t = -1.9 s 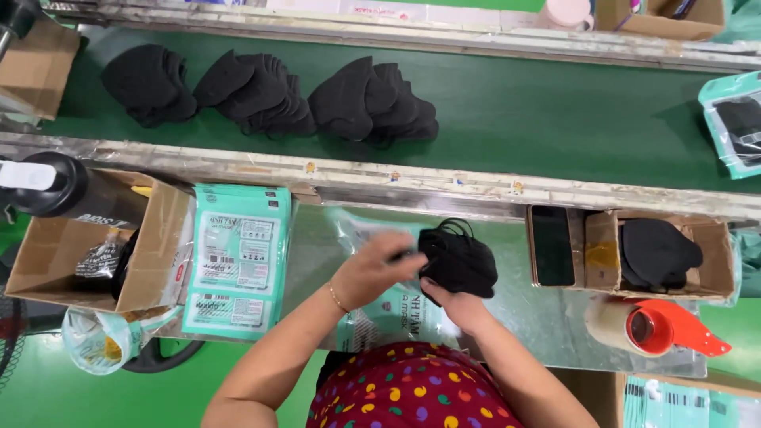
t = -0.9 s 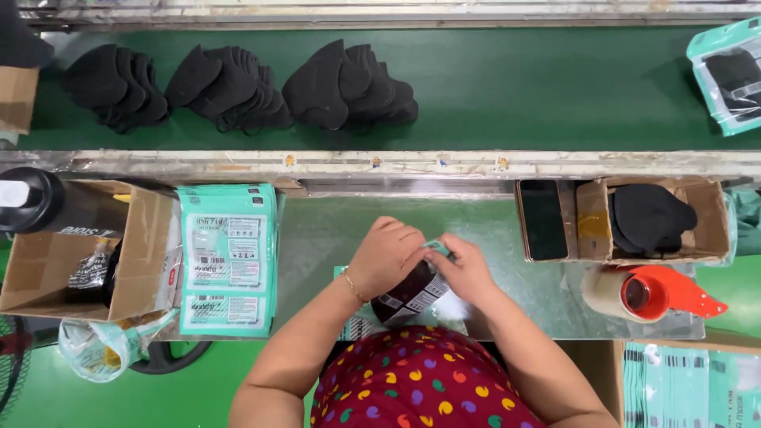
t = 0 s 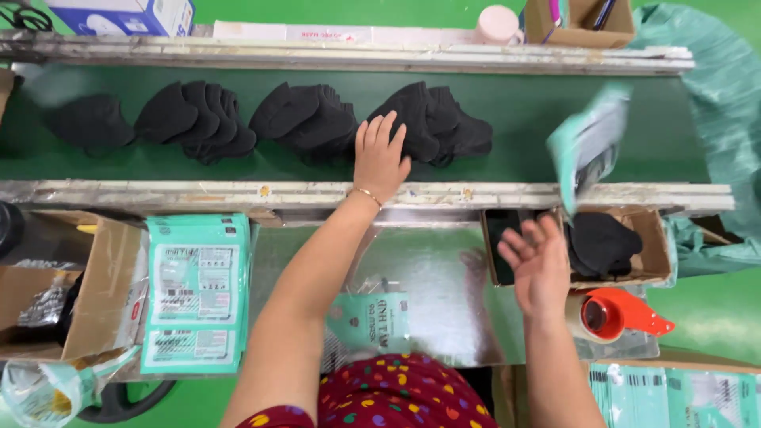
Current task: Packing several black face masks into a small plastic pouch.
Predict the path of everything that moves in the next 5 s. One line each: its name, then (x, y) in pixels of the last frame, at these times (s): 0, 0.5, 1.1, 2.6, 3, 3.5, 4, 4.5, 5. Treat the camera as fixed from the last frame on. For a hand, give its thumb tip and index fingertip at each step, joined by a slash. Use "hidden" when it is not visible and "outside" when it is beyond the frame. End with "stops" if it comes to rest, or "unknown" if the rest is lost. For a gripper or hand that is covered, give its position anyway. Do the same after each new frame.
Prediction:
stack of black face masks: (594, 164) (647, 118) stops
teal plastic pouch: (590, 145) (643, 117) stops
stack of black face masks: (430, 124) (462, 177) (395, 292) (408, 289) (390, 276) (363, 323) (365, 328) (480, 199) (578, 117)
teal plastic pouch: (196, 275) (196, 275) (196, 275) (306, 290) (339, 296) (369, 317) (370, 323) (484, 194) (574, 118)
stack of black face masks: (304, 121) (304, 121) (304, 121) (304, 121) (304, 121) (304, 121) (304, 121) (304, 121) (423, 295)
left hand: (412, 157)/(403, 126) (439, 186)/(457, 171) (379, 283)/(372, 250) (361, 317)/(367, 311) (348, 263)/(347, 263) (377, 285)/(370, 278) (377, 286)/(371, 286) (348, 186)/(324, 149) (393, 293)/(415, 258)
right hand: (562, 239)/(549, 221) (490, 253)/(522, 227) (401, 300)/(406, 266) (396, 293)/(400, 287) (399, 295)/(392, 283) (398, 298)/(400, 275) (398, 295)/(407, 292) (484, 251)/(477, 252) (434, 283)/(438, 248)

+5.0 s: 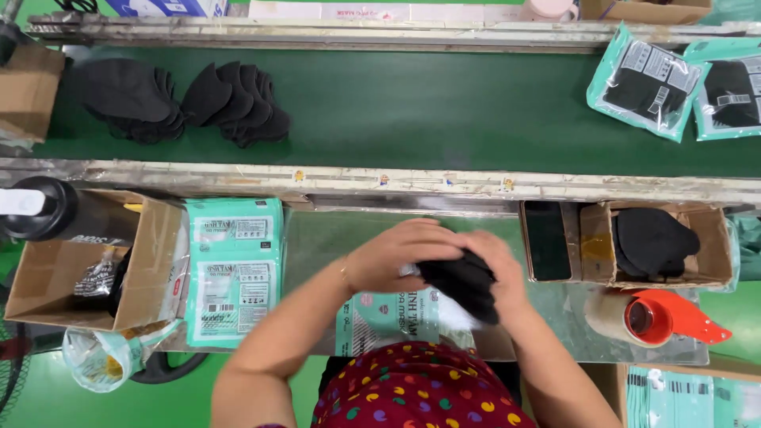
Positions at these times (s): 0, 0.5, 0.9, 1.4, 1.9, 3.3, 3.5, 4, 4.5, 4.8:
stack of black face masks: (458, 281) (427, 278) (424, 276) (445, 267) (439, 274) (417, 261) (397, 322) (388, 322) (398, 322) (396, 317)
teal plastic pouch: (233, 287) (233, 287) (233, 287) (232, 287) (237, 287) (364, 283) (390, 315) (395, 322) (403, 321) (401, 316)
left hand: (423, 276)/(449, 242) (400, 274)/(414, 248) (250, 218)/(245, 211) (242, 244)/(228, 235) (262, 258)/(251, 256) (385, 250)/(384, 252) (413, 284)/(418, 281) (415, 292)/(411, 287) (416, 284)/(410, 280) (411, 286)/(410, 282)
right hand: (465, 269)/(473, 233) (433, 283)/(438, 248) (432, 284)/(426, 256) (451, 292)/(450, 275) (447, 287)/(450, 266) (420, 288)/(415, 275) (403, 313)/(404, 299) (420, 287)/(416, 280) (422, 290)/(416, 268) (423, 283)/(420, 274)

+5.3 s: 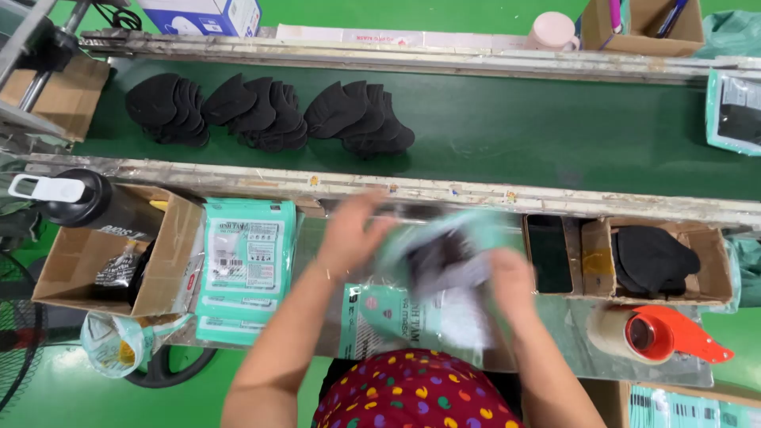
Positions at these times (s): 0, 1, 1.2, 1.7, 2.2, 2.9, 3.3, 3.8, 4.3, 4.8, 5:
stack of black face masks: (442, 258) (683, 125) stops
teal plastic pouch: (446, 253) (650, 115) stops
stack of black face masks: (359, 118) (423, 276) (415, 293) (431, 269) (402, 273) (412, 277) (398, 276) (374, 303) (386, 299) (578, 133) (616, 120)
teal plastic pouch: (247, 248) (247, 248) (247, 248) (246, 253) (324, 245) (340, 271) (360, 292) (389, 295) (398, 298) (574, 126) (597, 117)
stack of black face masks: (254, 112) (254, 112) (254, 112) (254, 112) (254, 112) (254, 112) (254, 112) (254, 112) (254, 112) (254, 112) (354, 116)
left hand: (390, 223)/(384, 199) (414, 309)/(405, 242) (390, 281)/(390, 244) (255, 224)/(245, 214) (346, 273)/(355, 264) (382, 250)/(378, 249) (387, 254)/(387, 254) (404, 273)/(398, 270) (404, 273)/(401, 270) (384, 156)/(354, 108) (379, 156)/(377, 124)
right hand: (497, 263)/(489, 258) (424, 308)/(448, 250) (421, 292)/(423, 270) (433, 284)/(433, 265) (409, 301)/(407, 279) (406, 302)/(404, 293) (416, 300)/(408, 289) (427, 291)/(428, 272) (427, 283)/(430, 280) (509, 251)/(496, 236) (460, 262)/(462, 242)

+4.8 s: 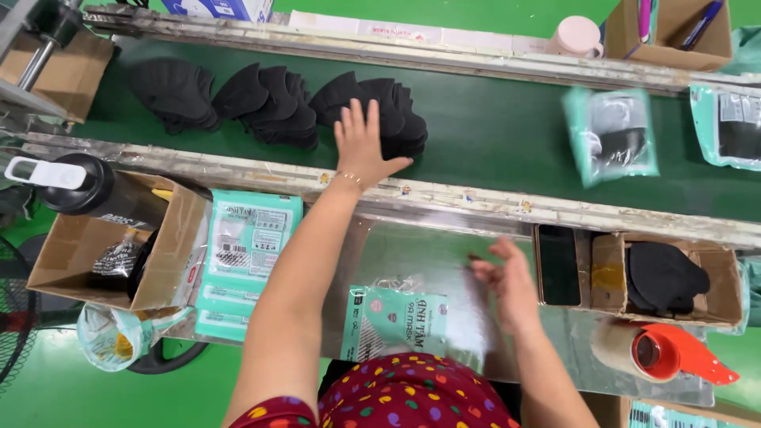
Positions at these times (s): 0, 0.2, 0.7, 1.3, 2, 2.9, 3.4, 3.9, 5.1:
stack of black face masks: (618, 145) (673, 138) stops
teal plastic pouch: (611, 136) (638, 128) stops
stack of black face masks: (370, 113) (372, 108) (433, 277) (434, 283) (442, 289) (454, 268) (449, 267) (431, 276) (396, 318)
teal plastic pouch: (252, 241) (252, 241) (252, 241) (252, 241) (257, 245) (369, 255) (373, 263) (378, 289) (403, 317)
left hand: (400, 151)/(373, 99) (394, 150)/(395, 117) (420, 305)/(416, 235) (275, 210)/(276, 208) (275, 219)/(267, 214) (397, 296)/(409, 288) (404, 301)/(417, 288) (395, 256)/(392, 254) (416, 291)/(412, 287)
right hand: (522, 257)/(509, 240) (472, 265)/(475, 245) (426, 299)/(460, 237) (440, 288)/(435, 262) (445, 294)/(447, 273) (432, 283)/(430, 274) (426, 295)/(422, 279) (427, 299)/(424, 284) (421, 296)/(420, 274)

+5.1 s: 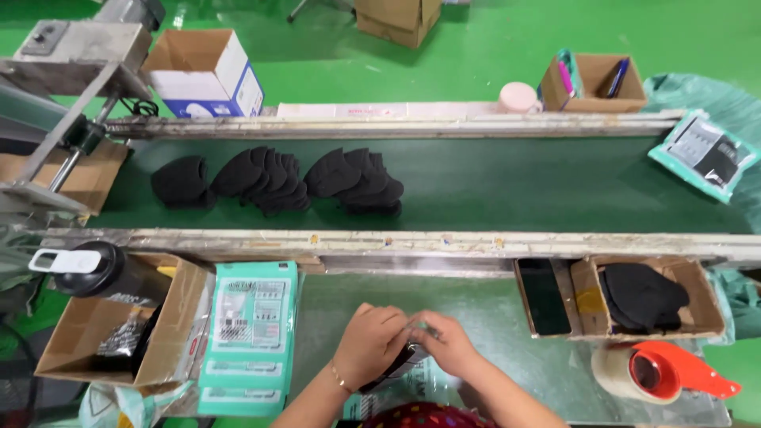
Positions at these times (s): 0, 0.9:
stack of black face masks: (392, 363) (551, 191)
teal plastic pouch: (398, 360) (549, 184)
left hand: (406, 331)/(402, 328) (378, 210)/(360, 175)
right hand: (414, 339)/(411, 317) (470, 306)/(463, 292)

